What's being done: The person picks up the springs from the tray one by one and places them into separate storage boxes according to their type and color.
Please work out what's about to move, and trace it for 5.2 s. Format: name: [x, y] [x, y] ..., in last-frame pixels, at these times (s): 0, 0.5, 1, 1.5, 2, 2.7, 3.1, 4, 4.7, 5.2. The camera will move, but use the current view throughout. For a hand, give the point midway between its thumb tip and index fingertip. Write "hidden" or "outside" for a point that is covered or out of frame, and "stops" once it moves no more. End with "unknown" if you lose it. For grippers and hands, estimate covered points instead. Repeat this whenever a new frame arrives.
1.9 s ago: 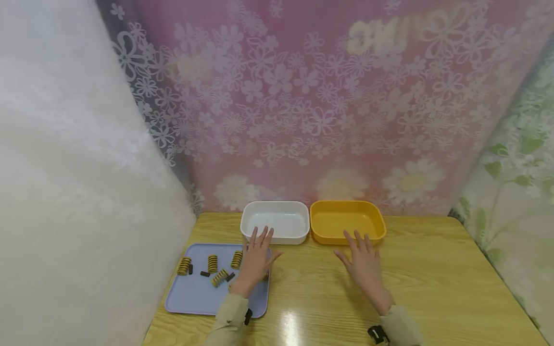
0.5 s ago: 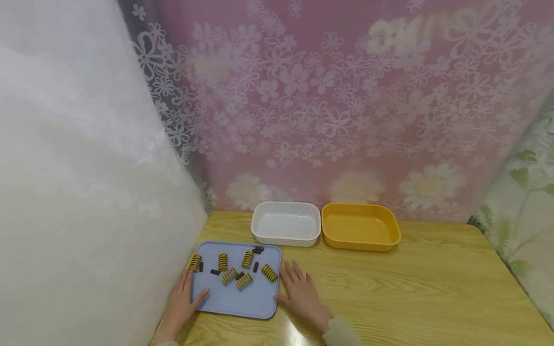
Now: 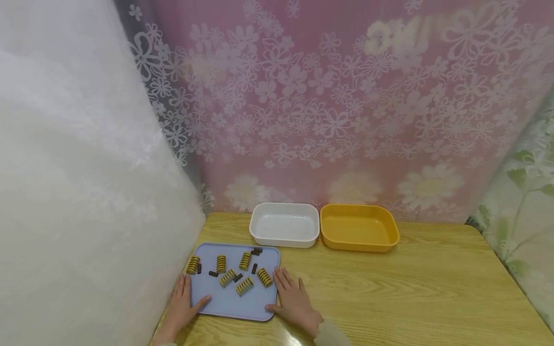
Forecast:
light blue plastic tray: [232, 282] [234, 282] [238, 282] [242, 284] [248, 283] [255, 285] [259, 285] [268, 286] [278, 283] [283, 282]
left hand: [204, 286] [204, 285] [202, 283] [205, 283] [210, 284] [218, 286] [222, 286] unknown
right hand: [275, 288] [278, 289] [283, 289] [289, 289] [294, 290] [301, 290] unknown

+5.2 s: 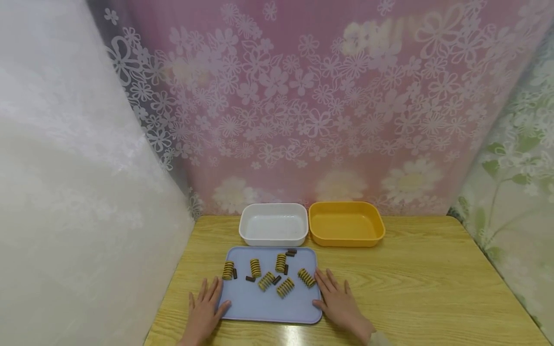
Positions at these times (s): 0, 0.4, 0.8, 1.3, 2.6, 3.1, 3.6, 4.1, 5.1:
light blue plastic tray: [269, 284] [274, 285] [274, 284] [275, 282] [293, 286] [302, 284] [310, 284] [317, 283] [322, 283]
left hand: [233, 290] [238, 289] [233, 282] [235, 275] [251, 280] [260, 278] [268, 277] [275, 277] unknown
right hand: [318, 286] [323, 286] [324, 285] [321, 279] [339, 282] [348, 282] [356, 281] [363, 280] [368, 279]

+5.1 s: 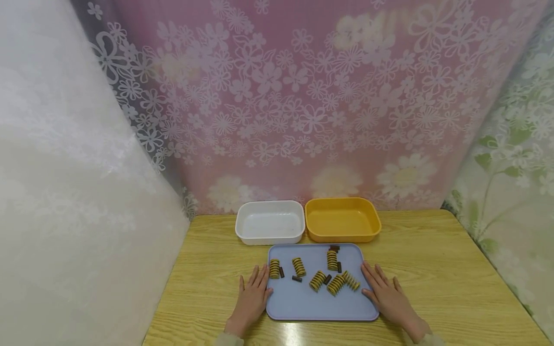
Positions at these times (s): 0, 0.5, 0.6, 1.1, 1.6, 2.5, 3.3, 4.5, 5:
large yellow spring: [274, 269] [274, 269] [274, 269] [274, 269] [274, 269] [279, 263] [270, 237] [287, 223] [294, 229]

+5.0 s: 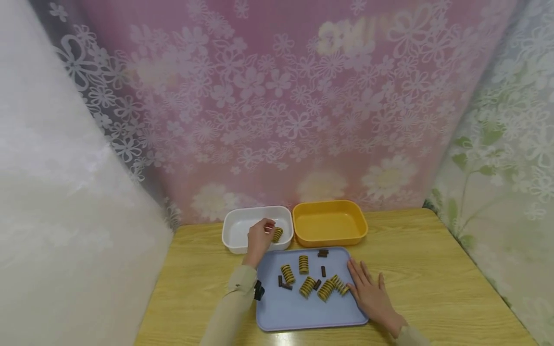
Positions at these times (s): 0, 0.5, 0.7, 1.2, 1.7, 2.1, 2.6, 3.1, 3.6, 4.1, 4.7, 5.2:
large yellow spring: [288, 274] [288, 274] [288, 274] [289, 273] [288, 268] [281, 261] [269, 249] [261, 229] [261, 231] [265, 241] stops
left hand: [281, 226] [288, 250] [292, 258] [298, 272] [298, 268] [292, 262] [280, 248] [271, 229] [269, 232] [268, 221] [273, 234] [289, 253]

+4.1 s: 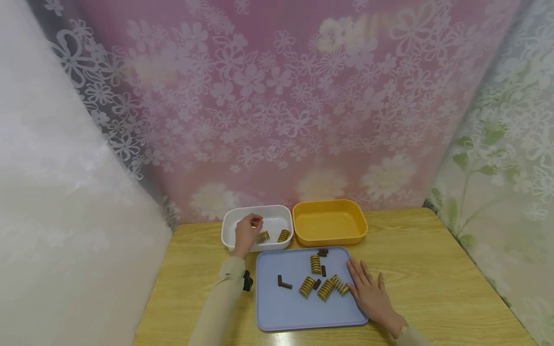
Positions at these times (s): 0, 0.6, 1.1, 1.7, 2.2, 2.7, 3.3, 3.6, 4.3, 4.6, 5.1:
large yellow spring: [307, 286] [307, 286] [307, 286] [308, 283] [308, 282] [295, 267] [282, 253] [267, 241] [247, 231] stops
left hand: [268, 220] [273, 234] [289, 253] [315, 278] [316, 281] [305, 267] [292, 253] [277, 240] [256, 232] [255, 235] [261, 224]

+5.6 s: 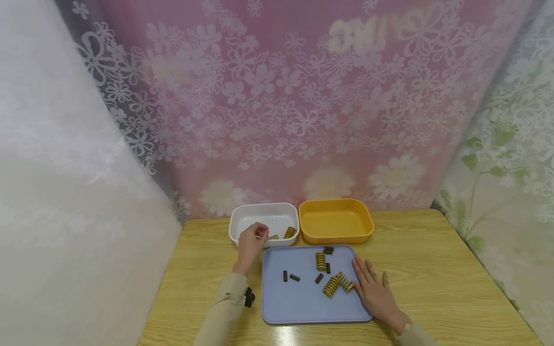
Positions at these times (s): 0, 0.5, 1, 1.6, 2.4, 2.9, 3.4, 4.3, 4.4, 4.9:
small dark brown spring: [285, 276] [285, 276] [285, 274] [288, 262] [309, 228] [319, 225] [322, 228] [329, 234] [329, 234] hidden
left hand: [274, 230] [285, 248] [292, 272] [296, 261] [318, 229] [326, 225] [330, 230] [326, 221] [324, 224] [312, 246]

